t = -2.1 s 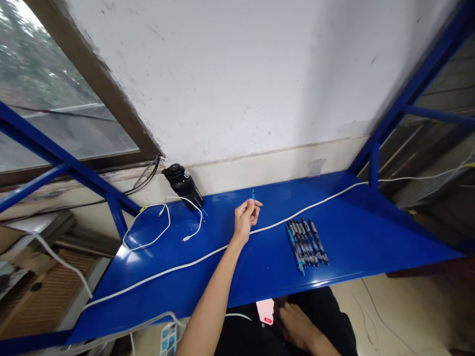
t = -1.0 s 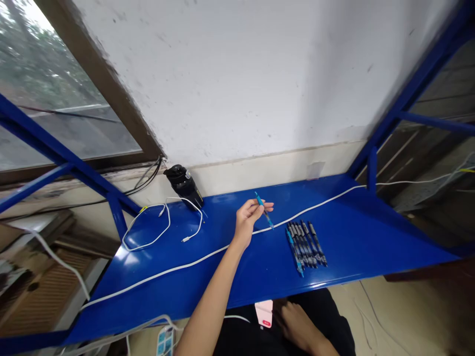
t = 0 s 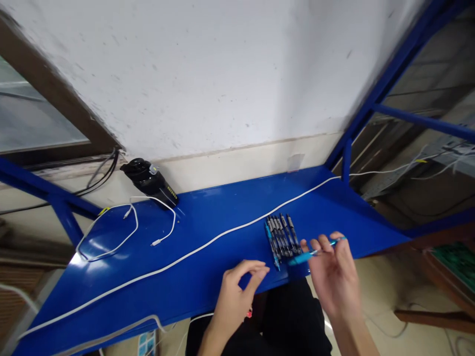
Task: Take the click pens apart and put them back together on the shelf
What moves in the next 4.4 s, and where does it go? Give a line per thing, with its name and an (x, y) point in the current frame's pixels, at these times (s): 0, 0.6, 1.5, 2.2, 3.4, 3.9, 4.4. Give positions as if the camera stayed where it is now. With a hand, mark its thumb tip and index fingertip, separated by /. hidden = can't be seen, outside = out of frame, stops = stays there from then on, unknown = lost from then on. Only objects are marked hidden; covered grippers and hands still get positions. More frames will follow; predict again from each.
light blue click pen: (317, 252) (344, 251) (339, 234) (301, 232) (293, 230) stops
left hand: (262, 269)/(267, 268) (245, 262)/(249, 261) (252, 262)/(257, 261) (285, 269)/(285, 241) (283, 271)/(287, 250) (284, 269)/(290, 247) (284, 269)/(287, 244)
right hand: (343, 240)/(334, 240) (362, 237)/(365, 253) (347, 234)/(332, 226) (301, 247)/(298, 230) (302, 248)/(297, 232) (290, 255)/(281, 238) (292, 250)/(286, 233)

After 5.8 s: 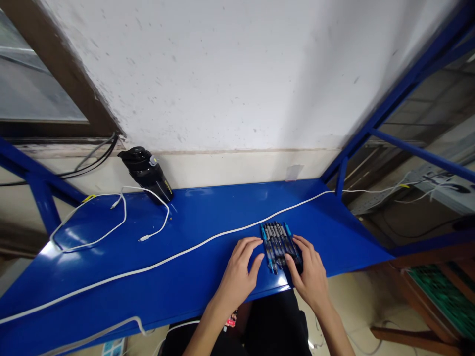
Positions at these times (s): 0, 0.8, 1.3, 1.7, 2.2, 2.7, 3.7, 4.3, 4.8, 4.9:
light blue click pen: (268, 248) (268, 248) (268, 248) (268, 248) (262, 247) (278, 242) (214, 196) (207, 192) (208, 197) (208, 197)
left hand: (260, 254)/(266, 242) (261, 255)/(267, 244) (261, 255)/(267, 244) (261, 254)/(266, 243) (255, 251)/(261, 243) (251, 249)/(256, 243) (205, 184)/(213, 181) (200, 186)/(203, 185) (205, 191)/(203, 192) (205, 191)/(202, 194)
right hand: (288, 255)/(292, 239) (286, 256)/(289, 240) (286, 256)/(287, 240) (286, 257)/(288, 242) (264, 258)/(267, 259) (288, 262)/(289, 260) (215, 192)/(215, 208) (213, 202)/(212, 208) stops

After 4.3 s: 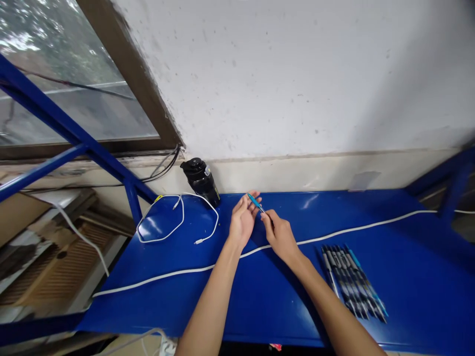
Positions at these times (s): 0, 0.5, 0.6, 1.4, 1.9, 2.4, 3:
light blue click pen: (260, 208) (261, 212) (261, 212) (249, 205) (253, 208) (253, 206) (257, 209)
left hand: (251, 199)/(252, 196) (256, 204)/(252, 204) (256, 204)/(251, 205) (235, 196)/(234, 195) (242, 199)/(239, 196) (250, 202)/(242, 195) (258, 206)/(254, 204)

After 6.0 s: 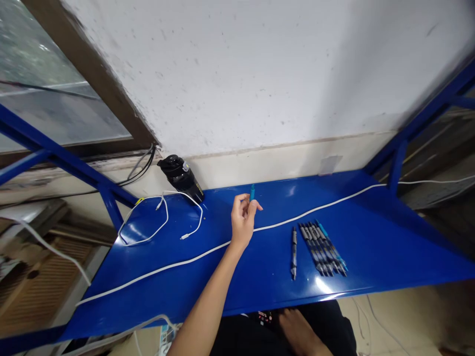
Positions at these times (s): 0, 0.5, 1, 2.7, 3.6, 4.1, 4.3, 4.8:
light blue click pen: (252, 200) (255, 201) (259, 203) (263, 204) (282, 225) (358, 229) (361, 241) (351, 229)
left hand: (255, 200)/(253, 201) (259, 202)/(260, 201) (263, 204)/(263, 205) (264, 203)/(269, 209) (279, 219)/(281, 221) (277, 212)/(279, 211) (271, 208)/(274, 209) (287, 222)/(289, 211)

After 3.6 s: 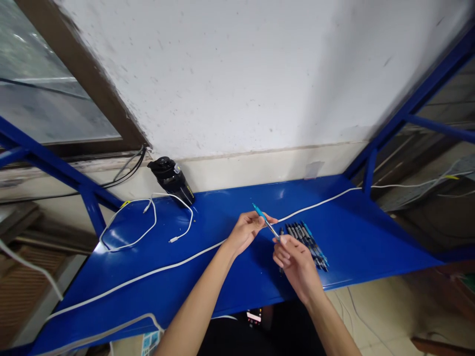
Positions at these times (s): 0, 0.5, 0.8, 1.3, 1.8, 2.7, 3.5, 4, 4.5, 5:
light blue click pen: (269, 224) (333, 225) (336, 236) (327, 225) (261, 218) hidden (216, 222) stops
gray and black click pen: (281, 247) (281, 247) (281, 247) (281, 247) (281, 247) (281, 247) (274, 253) (280, 263) (266, 261) (259, 264)
left hand: (266, 219)/(269, 221) (265, 213)/(267, 212) (259, 209)/(262, 210) (274, 222)/(276, 212) (264, 215)/(261, 209) (243, 206)/(243, 201) (281, 233)/(283, 228) (262, 246)/(265, 245) (254, 249)/(259, 242) (252, 256)/(248, 251)
right hand: (283, 237)/(277, 242) (357, 207)/(354, 214) (358, 219)/(364, 231) (362, 215)/(353, 236) (259, 238)/(257, 240) unknown

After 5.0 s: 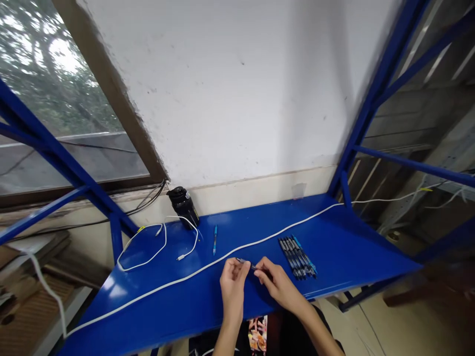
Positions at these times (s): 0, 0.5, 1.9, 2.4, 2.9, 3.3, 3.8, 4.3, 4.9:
left hand: (247, 261)/(244, 260) (249, 263)/(247, 262) (233, 260)/(232, 257) (227, 261)/(227, 257) (229, 261)/(228, 256) (242, 262)/(242, 259) (255, 266)/(252, 262) stops
right hand: (255, 270)/(257, 277) (255, 271)/(257, 278) (258, 270)/(249, 265) (258, 270)/(249, 266) (258, 269)/(251, 265) (256, 272)/(254, 268) (258, 270)/(259, 276) stops

